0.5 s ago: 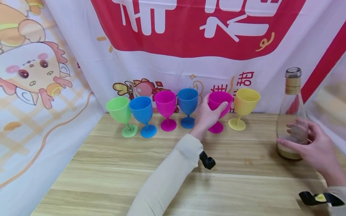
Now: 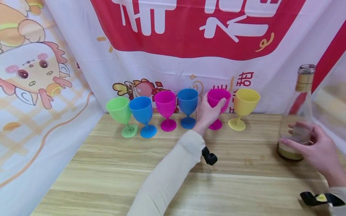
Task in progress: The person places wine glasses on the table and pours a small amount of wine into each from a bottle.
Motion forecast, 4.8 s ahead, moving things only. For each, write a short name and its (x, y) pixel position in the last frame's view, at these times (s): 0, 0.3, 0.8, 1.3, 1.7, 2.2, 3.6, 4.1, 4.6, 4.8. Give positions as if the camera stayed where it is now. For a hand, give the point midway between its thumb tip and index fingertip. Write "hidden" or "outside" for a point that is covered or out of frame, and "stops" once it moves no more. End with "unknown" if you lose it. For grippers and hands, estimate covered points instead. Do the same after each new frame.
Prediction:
clear glass wine bottle: (297, 117) (297, 117) (296, 116) (294, 116) (296, 116) (295, 116) (295, 117) (294, 117) (288, 119) (284, 120)
blue plastic goblet: (188, 106) (188, 106) (188, 106) (188, 106) (188, 106) (188, 106) (193, 103) (194, 105) (195, 110) (194, 112)
left hand: (213, 95) (213, 96) (211, 108) (193, 112) (186, 109) (186, 104) (188, 93) (190, 96) (190, 97) (190, 99)

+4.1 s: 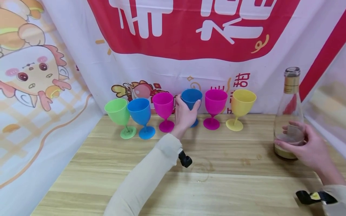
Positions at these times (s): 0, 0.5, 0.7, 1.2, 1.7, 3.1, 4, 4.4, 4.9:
clear glass wine bottle: (289, 117) (284, 119) (280, 120) (271, 123) (271, 122) (267, 123) (271, 122) stops
blue plastic goblet: (191, 106) (192, 110) (191, 113) (197, 119) (202, 123) (204, 126) stops
left hand: (187, 97) (188, 98) (187, 100) (193, 106) (198, 110) (201, 112) stops
right hand: (278, 132) (276, 131) (275, 132) (275, 130) (278, 125) (279, 123) (282, 128) stops

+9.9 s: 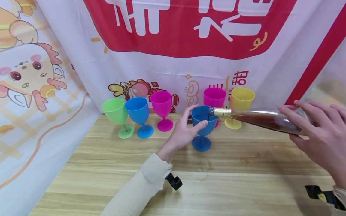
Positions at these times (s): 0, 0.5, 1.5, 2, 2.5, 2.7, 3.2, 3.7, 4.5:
clear glass wine bottle: (269, 119) (268, 121) (254, 121) stops
blue plastic goblet: (203, 126) (203, 126) (196, 121) (191, 114) (191, 111) (190, 109) (191, 107) stops
left hand: (200, 112) (200, 112) (191, 107) (186, 101) (186, 97) (185, 96) (185, 94) (184, 93) (177, 110)
right hand: (285, 126) (281, 127) (259, 129) (255, 128) (253, 128) stops

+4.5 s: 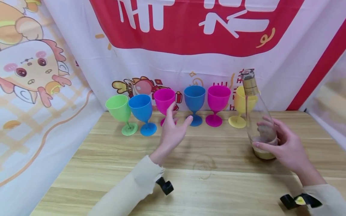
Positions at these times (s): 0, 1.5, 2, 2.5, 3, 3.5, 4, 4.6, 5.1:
clear glass wine bottle: (259, 118) (255, 120) (255, 120) (261, 117) (264, 117) (253, 122) (252, 125) (259, 122) (261, 122)
magenta plastic goblet: (165, 105) (168, 104) (168, 104) (171, 106) (172, 112) (180, 119) (192, 125) (198, 129) (198, 129)
left hand: (180, 108) (164, 99) (163, 93) (165, 96) (167, 101) (176, 107) (187, 112) (192, 116) (193, 117)
right hand: (256, 129) (253, 130) (253, 130) (257, 129) (256, 132) (253, 134) (259, 133) (271, 125) (274, 123)

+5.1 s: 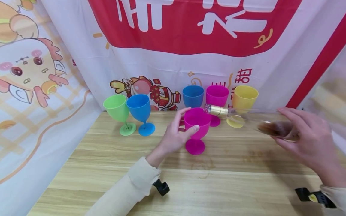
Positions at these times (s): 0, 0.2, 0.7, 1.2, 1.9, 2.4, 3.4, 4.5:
right hand: (272, 123) (274, 124) (275, 123) (277, 119) (281, 124) stops

